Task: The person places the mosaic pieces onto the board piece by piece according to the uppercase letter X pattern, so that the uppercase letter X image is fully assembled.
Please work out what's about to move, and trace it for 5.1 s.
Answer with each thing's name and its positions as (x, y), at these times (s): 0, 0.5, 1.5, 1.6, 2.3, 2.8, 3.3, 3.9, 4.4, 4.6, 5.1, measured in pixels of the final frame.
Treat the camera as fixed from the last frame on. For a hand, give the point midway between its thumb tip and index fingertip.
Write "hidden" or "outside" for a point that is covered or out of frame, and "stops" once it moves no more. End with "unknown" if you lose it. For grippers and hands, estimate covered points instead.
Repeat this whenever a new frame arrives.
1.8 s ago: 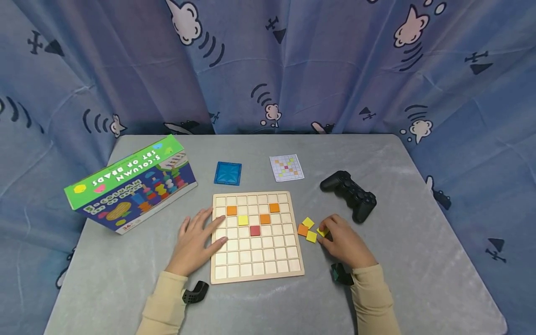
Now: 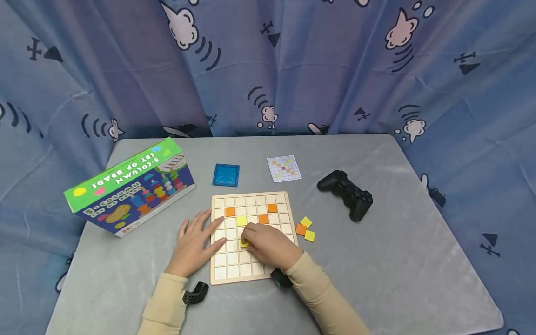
yellow square tile: (307, 222) (307, 222) (307, 222) (307, 222) (307, 222) (307, 222) (306, 223) (308, 221) (308, 219) (305, 218) (284, 231)
right hand: (254, 245) (252, 246) (252, 245) (252, 245) (296, 221) (318, 223) (315, 224) (317, 220) (317, 219) (313, 218) (295, 231)

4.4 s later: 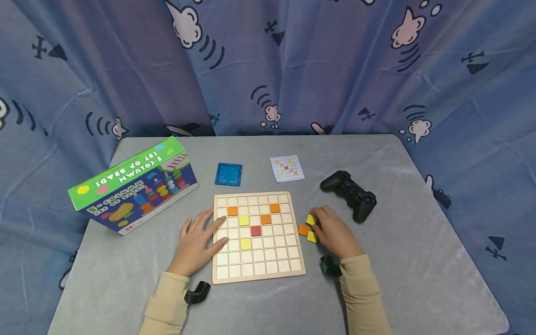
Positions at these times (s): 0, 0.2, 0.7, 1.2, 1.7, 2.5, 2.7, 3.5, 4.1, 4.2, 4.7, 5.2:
yellow square tile: (311, 220) (308, 219) (287, 231) (275, 237) (270, 242) stops
right hand: (319, 220) (316, 218) (297, 231) (286, 239) (280, 242) (278, 243) (278, 242) (313, 236) (322, 239) stops

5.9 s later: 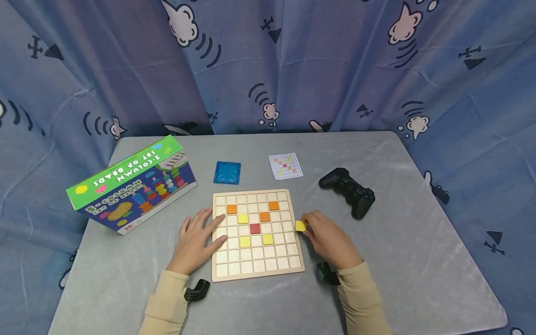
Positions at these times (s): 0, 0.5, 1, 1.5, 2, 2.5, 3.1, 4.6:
yellow square tile: (301, 226) (259, 237) (238, 253) (233, 255) stops
right hand: (311, 226) (271, 239) (250, 252) (245, 255) (245, 255) (243, 254) (260, 242) (310, 228)

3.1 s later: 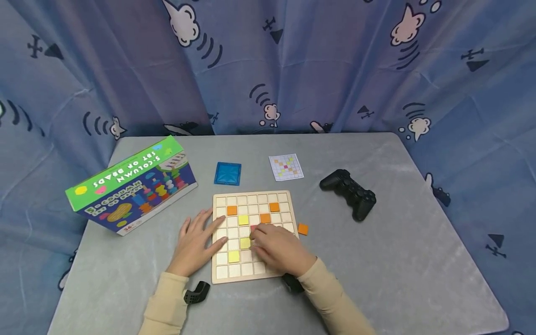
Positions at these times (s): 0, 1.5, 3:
orange square tile: (303, 229) (303, 229) (282, 251)
right hand: (260, 244) (311, 230) (292, 252)

